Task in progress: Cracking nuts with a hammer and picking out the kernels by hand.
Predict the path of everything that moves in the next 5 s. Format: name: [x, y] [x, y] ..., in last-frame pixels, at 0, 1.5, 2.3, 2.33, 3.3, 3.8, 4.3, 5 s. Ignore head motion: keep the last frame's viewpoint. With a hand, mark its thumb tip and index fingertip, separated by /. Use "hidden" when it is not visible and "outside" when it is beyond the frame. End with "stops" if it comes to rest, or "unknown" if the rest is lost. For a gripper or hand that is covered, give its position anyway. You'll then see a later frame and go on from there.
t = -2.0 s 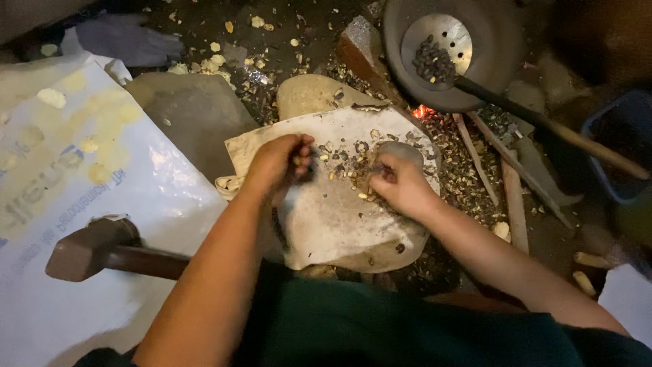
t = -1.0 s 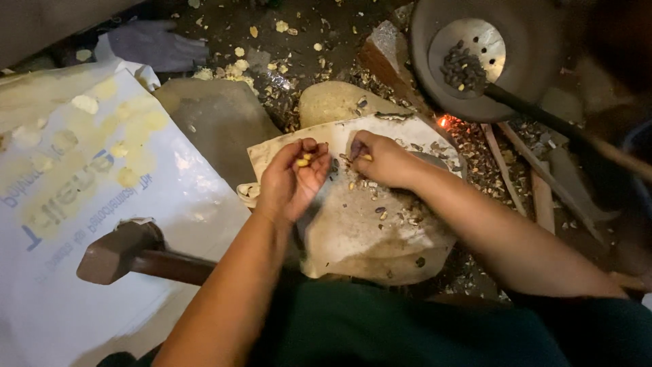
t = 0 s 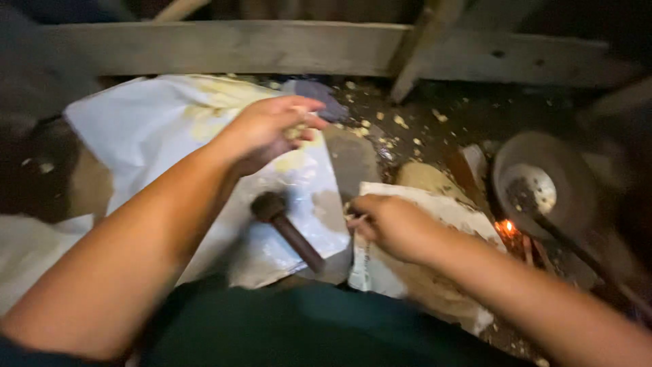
heavy metal hammer: [283, 225] [249, 137] [230, 181] [233, 182] [215, 163] [177, 154] [188, 178] [176, 179]
left hand: [306, 118]/[319, 105] [244, 181]/[238, 177] [192, 195]/[189, 184] [195, 200]/[190, 187] [193, 197]/[178, 175] [198, 218]/[180, 200] [167, 200]/[168, 187] [174, 230]/[176, 221]
right hand: [358, 231]/[355, 224] [243, 159]/[257, 175] [233, 199]/[254, 187] [235, 199]/[255, 187] [223, 192]/[225, 181] [189, 176]/[209, 175] [201, 198]/[222, 190] [187, 198]/[208, 191]

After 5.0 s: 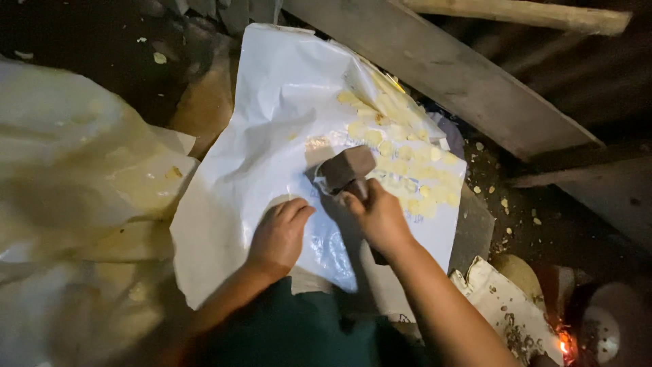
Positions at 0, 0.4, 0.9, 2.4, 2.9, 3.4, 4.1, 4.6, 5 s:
heavy metal hammer: [347, 173] [334, 198] [334, 192] [421, 237] stops
long-handled perforated metal ladle: [603, 349] [603, 349] [603, 349] [603, 349] [603, 349] [603, 349] [622, 364] outside outside
left hand: [307, 218]/[314, 210] [295, 198]/[295, 176] [287, 205]/[296, 187] unknown
right hand: [346, 198]/[362, 198] [335, 225]/[353, 214] [333, 218]/[353, 207] outside [522, 359]/[538, 330] outside outside outside [582, 314]/[598, 328]

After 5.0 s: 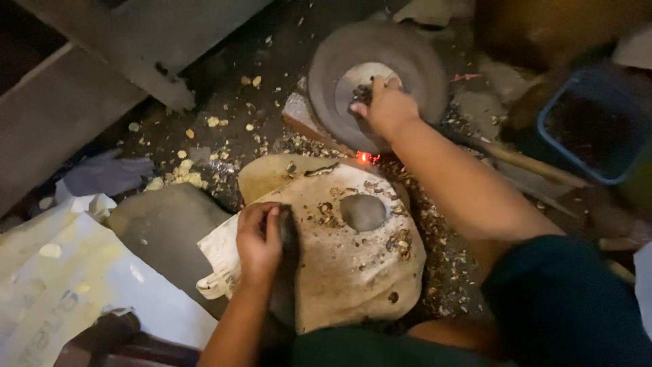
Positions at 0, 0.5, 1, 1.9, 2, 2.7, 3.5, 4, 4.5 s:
round grey stone: [363, 212] [363, 212] [354, 209] [340, 247] [347, 235] [324, 241] [310, 237] [324, 219] [324, 226]
handful of dark roasted nuts: [363, 97] [370, 107] [328, 231] [321, 237] [322, 235] [313, 231] [301, 239] [295, 241] [293, 237]
left hand: [274, 209]/[277, 208] [289, 195]/[296, 189] [333, 234]/[334, 232] [321, 244]/[319, 235] [322, 243]/[320, 233] [309, 246]/[311, 230] [305, 248]/[295, 228] [298, 242]/[294, 236] [296, 247]/[290, 231]
right hand: [353, 107]/[379, 90] [373, 96]/[373, 98] [352, 236]/[343, 202] [340, 266]/[329, 239] [344, 251]/[344, 222] [326, 262]/[318, 236] [318, 253]/[304, 227] [319, 232]/[323, 207] [324, 242]/[322, 211]

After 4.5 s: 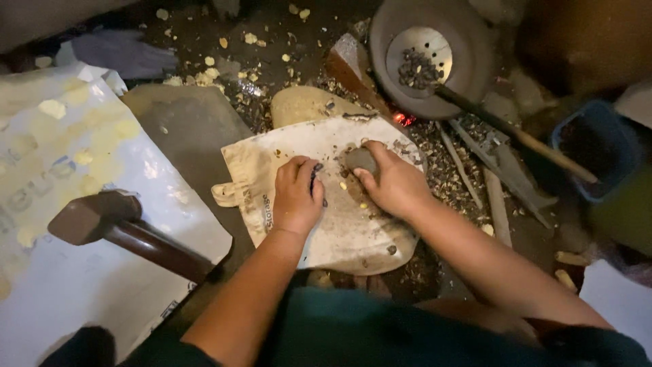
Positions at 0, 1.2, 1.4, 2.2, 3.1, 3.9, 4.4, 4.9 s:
round grey stone: [360, 161] [353, 159] [358, 160] [331, 171] [321, 166] [364, 155] [350, 145] [344, 156]
handful of dark roasted nuts: [318, 169] [328, 168] [330, 168] [311, 173] [302, 182] [325, 167] [326, 168] hidden
left hand: [318, 180]/[316, 163] [327, 180]/[325, 166] [330, 175]/[328, 169] [311, 179]/[309, 167] [299, 186]/[302, 178] [322, 168]/[319, 166] [333, 191]/[310, 156] [319, 191]/[319, 162]
right hand: [360, 174]/[363, 147] [351, 169]/[358, 148] [353, 172]/[361, 149] [333, 185]/[325, 161] [324, 182]/[315, 154] [361, 174]/[369, 149] [347, 161]/[352, 132] [339, 168]/[348, 147]

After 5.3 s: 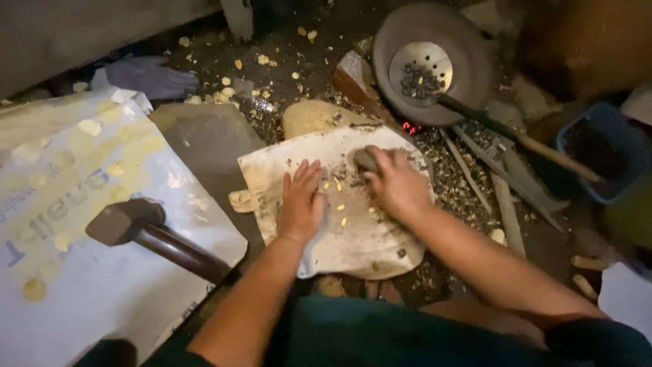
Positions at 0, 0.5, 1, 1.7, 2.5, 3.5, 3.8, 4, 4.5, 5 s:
heavy metal hammer: [146, 231] [146, 231] [146, 231] [146, 231] [146, 231] [166, 165] [128, 146] [150, 167] [157, 158] [173, 186]
round grey stone: [367, 160] [385, 163] stops
handful of pale yellow kernels: [340, 205] [340, 205] [339, 184] [314, 198] [73, 152] [73, 207] [73, 223] [93, 222] hidden hidden
left hand: [321, 192]/[327, 170] [321, 223]/[320, 213] [329, 185]/[332, 182] [314, 180]/[324, 184] [107, 131]/[109, 115] [141, 190]/[138, 188] [128, 210]/[106, 198] [136, 205]/[127, 192] [147, 209]/[147, 200] [124, 225]/[119, 216]
right hand: [365, 175]/[367, 146] [362, 216]/[359, 202] [341, 194]/[341, 184] [343, 194]/[339, 186] [221, 249]/[205, 226] [174, 188]/[196, 170] [125, 175]/[159, 144] [153, 192]/[180, 171] [164, 180]/[193, 168] [181, 211]/[206, 180]

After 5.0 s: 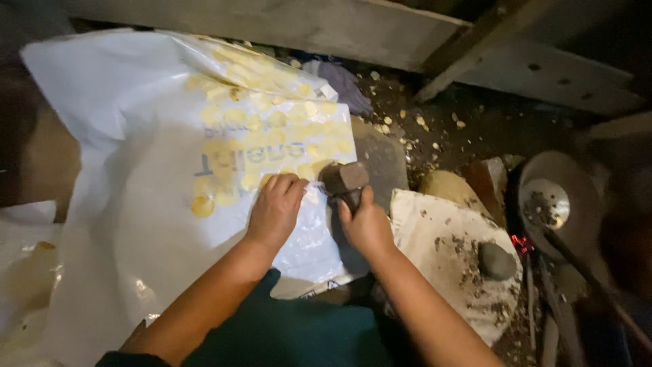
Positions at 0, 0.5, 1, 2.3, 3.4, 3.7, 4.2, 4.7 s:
heavy metal hammer: [345, 182] [361, 175] [355, 164] [295, 181] [264, 173] [250, 188] [269, 207] [300, 214]
left hand: [304, 191]/[307, 183] [293, 194]/[292, 182] [286, 195]/[283, 191] [227, 217]/[217, 196] [196, 206]/[193, 200] [192, 203]/[195, 201] [205, 167]/[211, 156] [248, 144]/[235, 109]
right hand: [340, 205]/[366, 192] [346, 204]/[362, 200] [341, 195]/[365, 200] [291, 211]/[313, 205] [262, 206]/[290, 197] [257, 215]/[277, 201] [274, 236]/[293, 223] [304, 246]/[321, 234]

